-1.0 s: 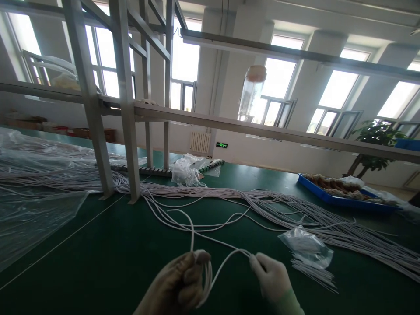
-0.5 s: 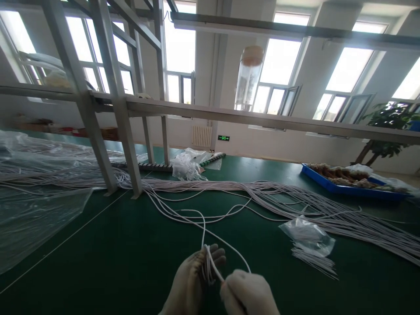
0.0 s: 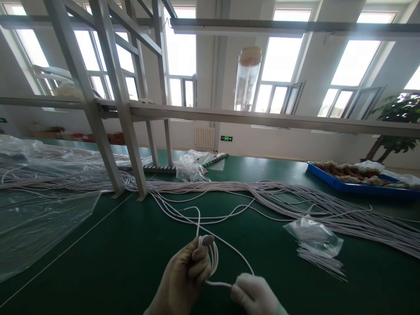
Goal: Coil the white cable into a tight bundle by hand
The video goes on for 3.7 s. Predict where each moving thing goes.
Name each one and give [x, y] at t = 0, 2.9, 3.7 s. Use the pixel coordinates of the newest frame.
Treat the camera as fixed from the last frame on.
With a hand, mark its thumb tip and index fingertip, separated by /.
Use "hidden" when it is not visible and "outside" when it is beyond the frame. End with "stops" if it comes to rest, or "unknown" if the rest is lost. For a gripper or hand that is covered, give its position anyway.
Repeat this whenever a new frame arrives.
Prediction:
white cable: [211, 256] [180, 243] [197, 253]
left hand: [195, 241]/[212, 240] [173, 228]/[185, 226] [201, 252]/[199, 242]
right hand: [231, 288]/[233, 302] [217, 275]/[215, 284] [198, 278]/[197, 287]

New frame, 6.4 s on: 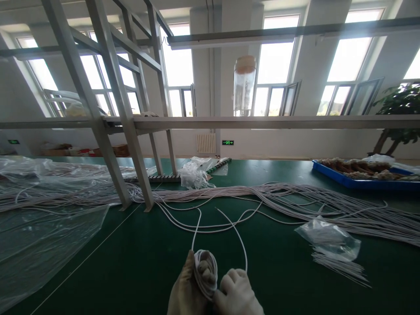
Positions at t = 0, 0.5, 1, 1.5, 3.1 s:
white cable: [205, 273] [227, 280] [238, 281] [240, 281] [232, 268]
left hand: [198, 252]/[202, 251] [219, 266]/[220, 261] [235, 281]/[228, 264] [241, 278]/[232, 269] [228, 274]/[221, 247]
right hand: [219, 292]/[217, 294] [239, 273]/[230, 259] [247, 257]/[231, 269] [249, 258]/[237, 264] [236, 277]/[236, 270]

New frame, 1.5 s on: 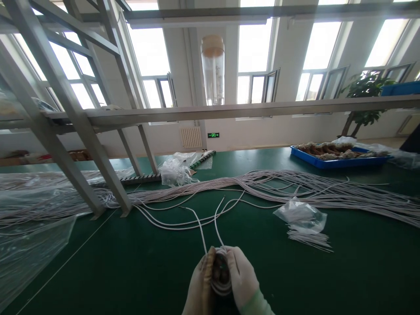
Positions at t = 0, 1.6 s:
white cable: [221, 270] [213, 260]
left hand: [221, 268]/[213, 261] [209, 266]/[202, 241]
right hand: [229, 247]/[219, 255] [217, 268]/[217, 261]

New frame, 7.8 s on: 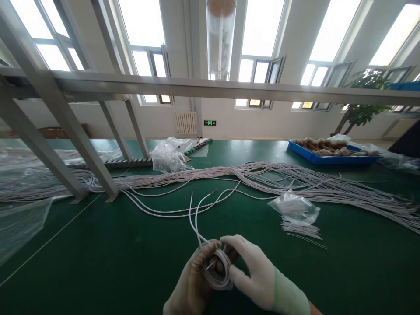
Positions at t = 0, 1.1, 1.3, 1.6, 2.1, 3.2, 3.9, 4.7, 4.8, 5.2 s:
white cable: [217, 267] [216, 265] [217, 266] [218, 266] [221, 265] [217, 272] [217, 278] [217, 273] [219, 272] [216, 271]
white twist tie: [222, 252] [222, 239] [226, 240] [226, 241] [224, 244] [227, 247] [229, 261] [228, 253] stops
left hand: [223, 269]/[218, 246] [222, 266]/[214, 244] [218, 248]/[216, 244] [213, 242]/[218, 243] [226, 248]/[221, 245] [216, 250]/[221, 250] [221, 263]/[227, 252] [223, 253]/[225, 250] [229, 258]/[227, 250] [222, 252]/[224, 247]
right hand: [228, 271]/[220, 245] [230, 254]/[219, 244] [230, 247]/[221, 253] [226, 244]/[223, 254] [226, 234]/[226, 246] [228, 256]/[229, 257] [233, 269]/[233, 274] [233, 254]/[228, 257] [230, 250]/[229, 256] [237, 246]/[228, 244]

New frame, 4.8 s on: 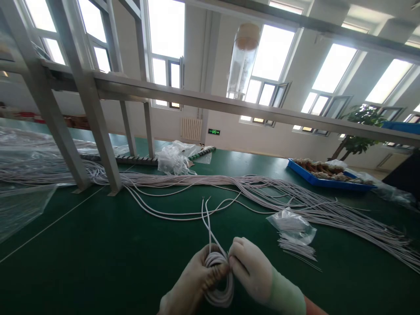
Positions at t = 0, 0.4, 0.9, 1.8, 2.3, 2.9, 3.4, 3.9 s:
white cable: [219, 278] [217, 276] [220, 266] [217, 273] [217, 270] [217, 269] [213, 261] [219, 265]
left hand: [232, 263]/[227, 258] [225, 257]/[224, 254] [235, 267]/[230, 260] [224, 253]/[223, 250] [231, 257]/[223, 252] [227, 252]/[221, 241] [217, 256]/[220, 248] [213, 246]/[216, 244]
right hand: [230, 258]/[228, 265] [236, 255]/[228, 252] [231, 263]/[235, 272] [235, 260]/[228, 252] [233, 247]/[235, 260] [223, 269]/[217, 268] [221, 289]/[208, 272] [221, 271]/[213, 262]

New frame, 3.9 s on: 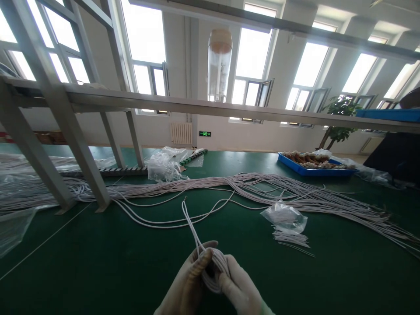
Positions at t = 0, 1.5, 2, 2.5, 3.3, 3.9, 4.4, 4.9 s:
white cable: [215, 268] hidden hidden [219, 281] [216, 282] [214, 272] [216, 285] [216, 281]
white twist tie: hidden hidden hidden [256, 248] [223, 261] [220, 265] [224, 248] [222, 252]
right hand: [217, 273]/[209, 265] [267, 251]/[261, 245] [297, 251]/[292, 248] [269, 258]/[260, 254] [226, 265]/[219, 259] [217, 278]/[213, 246] [221, 256]/[212, 257] [228, 235]/[221, 243]

